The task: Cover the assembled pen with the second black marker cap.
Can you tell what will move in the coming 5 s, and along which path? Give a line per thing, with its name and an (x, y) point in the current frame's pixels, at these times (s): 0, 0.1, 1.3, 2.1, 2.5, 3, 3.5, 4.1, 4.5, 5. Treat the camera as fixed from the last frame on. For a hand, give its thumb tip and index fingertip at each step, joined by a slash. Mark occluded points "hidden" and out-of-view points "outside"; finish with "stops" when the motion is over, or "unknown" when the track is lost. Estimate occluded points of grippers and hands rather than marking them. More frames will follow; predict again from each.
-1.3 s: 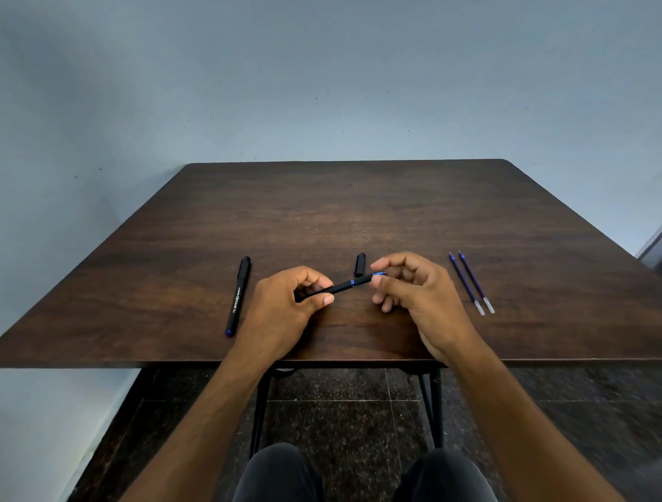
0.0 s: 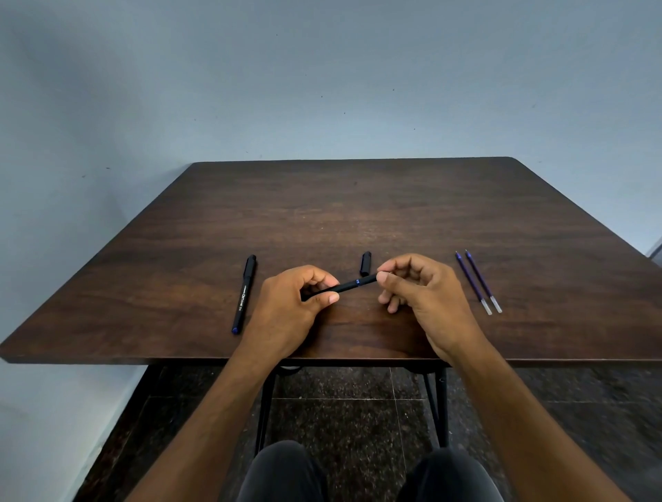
black pen with blue tip: (344, 287) (345, 286) (344, 288) (345, 286) (344, 288) (341, 279) (333, 268) (336, 269) (339, 273) (340, 276)
black pen cap: (365, 263) (365, 263) (365, 263) (365, 263) (365, 263) (365, 263) (365, 265) (382, 257) (398, 245) (393, 246)
left hand: (335, 295)/(338, 283) (335, 295)/(338, 283) (337, 297)/(338, 283) (334, 294)/(336, 282) (335, 298)/(336, 285) (331, 289)/(332, 278) (325, 276)/(326, 268) (326, 280)/(328, 273) (330, 285)/(330, 276) (332, 287)/(331, 275)
right hand: (381, 276)/(380, 273) (378, 272)/(380, 276) (379, 269)/(379, 283) (380, 276)/(380, 273) (380, 277)/(381, 281) (379, 264)/(379, 268) (369, 258)/(370, 264) (373, 254)/(385, 242) (398, 250)/(397, 236) (393, 253)/(391, 238)

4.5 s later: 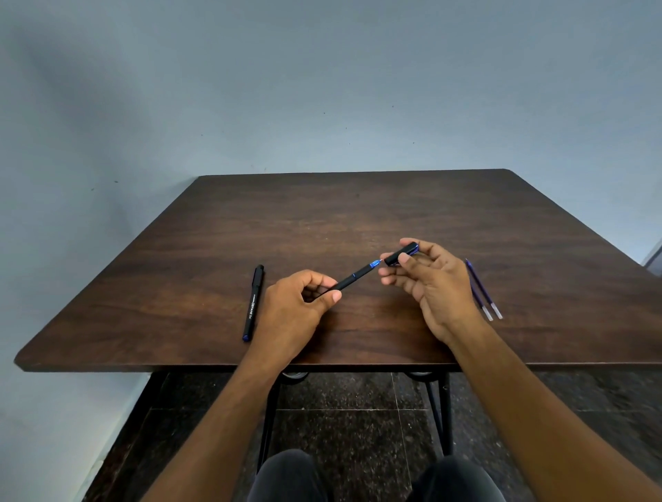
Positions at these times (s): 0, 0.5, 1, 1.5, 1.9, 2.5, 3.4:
black pen with blue tip: (345, 282) (347, 284) (348, 285) (348, 291) (349, 291) (343, 272) (282, 300)
black pen cap: (401, 254) (397, 255) (385, 265) (379, 275) (378, 273) (359, 248) (279, 277)
left hand: (337, 292)/(337, 284) (339, 294)/(338, 283) (339, 293)/(340, 284) (341, 299)/(342, 289) (339, 299)/(342, 288) (332, 281)/(339, 285) (250, 279)/(252, 281)
right hand: (401, 259)/(400, 246) (397, 261)/(395, 247) (380, 272)/(375, 263) (375, 280)/(372, 277) (373, 281)/(369, 276) (348, 271)/(348, 274) (273, 279)/(283, 287)

